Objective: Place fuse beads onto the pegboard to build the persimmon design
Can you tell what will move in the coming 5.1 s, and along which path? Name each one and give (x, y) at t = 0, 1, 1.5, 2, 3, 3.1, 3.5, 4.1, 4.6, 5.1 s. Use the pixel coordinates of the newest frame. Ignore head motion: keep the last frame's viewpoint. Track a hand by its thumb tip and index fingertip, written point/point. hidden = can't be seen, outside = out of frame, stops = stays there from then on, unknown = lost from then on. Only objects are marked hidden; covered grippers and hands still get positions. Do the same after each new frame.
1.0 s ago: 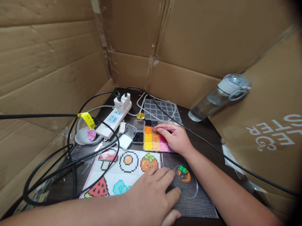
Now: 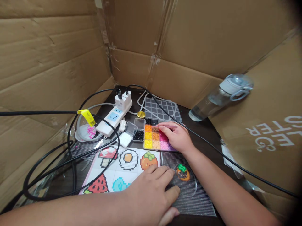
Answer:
pink tweezers: (166, 127) (218, 165) (210, 182) (211, 183) (194, 140) (182, 134) (167, 127) (165, 129) stops
left hand: (181, 214)/(176, 191) (178, 211)/(176, 192) (176, 208)/(177, 193) (176, 208)/(177, 192) (180, 215)/(178, 191) stops
right hand: (161, 125)/(157, 127) (213, 161)/(208, 160) (201, 177)/(194, 174) (199, 177)/(193, 174) (190, 139)/(186, 137) (180, 132)/(177, 131) (161, 125)/(157, 127) (159, 128)/(155, 128) stops

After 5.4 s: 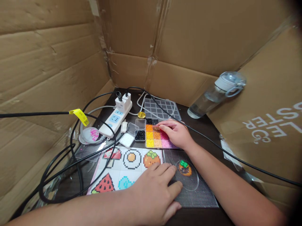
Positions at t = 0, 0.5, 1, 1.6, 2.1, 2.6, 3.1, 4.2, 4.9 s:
pink tweezers: (165, 127) (165, 126) (165, 126) (165, 126) (168, 125) (188, 119) (217, 162) (210, 174) (209, 173)
left hand: (183, 208)/(179, 187) (183, 207)/(179, 187) (184, 206)/(180, 186) (184, 207)/(179, 186) (183, 207)/(179, 187) (183, 209)/(179, 186) (180, 205)/(181, 186) stops
right hand: (160, 124)/(156, 126) (160, 124)/(157, 126) (160, 124)/(157, 126) (160, 124)/(157, 126) (162, 123)/(159, 126) (184, 115)/(181, 118) (211, 158)/(205, 157) (199, 169)/(193, 168) (199, 169)/(193, 168)

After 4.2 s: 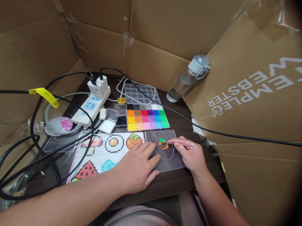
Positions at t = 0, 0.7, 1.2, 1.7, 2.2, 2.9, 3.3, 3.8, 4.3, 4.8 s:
pink tweezers: (181, 144) (181, 143) (181, 143) (182, 125) (150, 108) (144, 109) (144, 109) (158, 110) (187, 140) (182, 146)
right hand: (174, 142)/(169, 143) (173, 142)/(169, 142) (175, 142)/(170, 141) (178, 124)/(174, 123) (145, 109)/(142, 111) (139, 109)/(137, 111) (139, 108)/(137, 111) (155, 106)/(154, 108) (181, 138)/(176, 137) (175, 144)/(170, 143)

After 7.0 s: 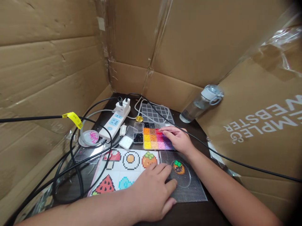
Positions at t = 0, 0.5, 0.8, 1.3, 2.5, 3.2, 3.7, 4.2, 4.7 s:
pink tweezers: (168, 130) (160, 128) (159, 128) (159, 128) (159, 127) (167, 127) (190, 142) (198, 167) (198, 168)
right hand: (163, 131)/(159, 131) (156, 127)/(153, 128) (155, 127)/(152, 128) (155, 126)/(153, 128) (154, 126)/(152, 128) (162, 125)/(159, 126) (188, 141)/(185, 141) (194, 165)/(189, 164) (192, 165)/(187, 165)

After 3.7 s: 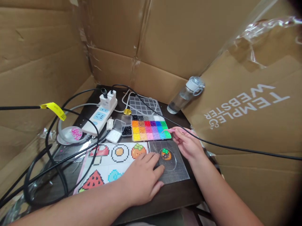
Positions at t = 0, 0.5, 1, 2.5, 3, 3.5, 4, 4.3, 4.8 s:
pink tweezers: (175, 131) (182, 153) (182, 154) (182, 154) (182, 154) (182, 155) (185, 150) (182, 129) (158, 119)
right hand: (174, 130)/(171, 131) (179, 152)/(175, 151) (177, 152)/(173, 152) (177, 152)/(172, 152) (177, 152)/(173, 152) (176, 152)/(173, 152) (181, 148)/(176, 147) (179, 126)/(176, 128) (151, 117)/(149, 119)

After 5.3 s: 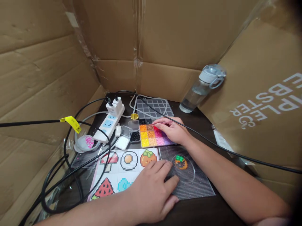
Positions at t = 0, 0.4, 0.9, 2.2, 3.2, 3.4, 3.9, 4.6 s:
pink tweezers: (160, 124) (157, 124) (156, 124) (199, 135) (204, 167) stops
right hand: (156, 124)/(152, 125) (151, 125)/(148, 125) (151, 125)/(148, 126) (193, 134)/(190, 133) (196, 163)/(190, 163) stops

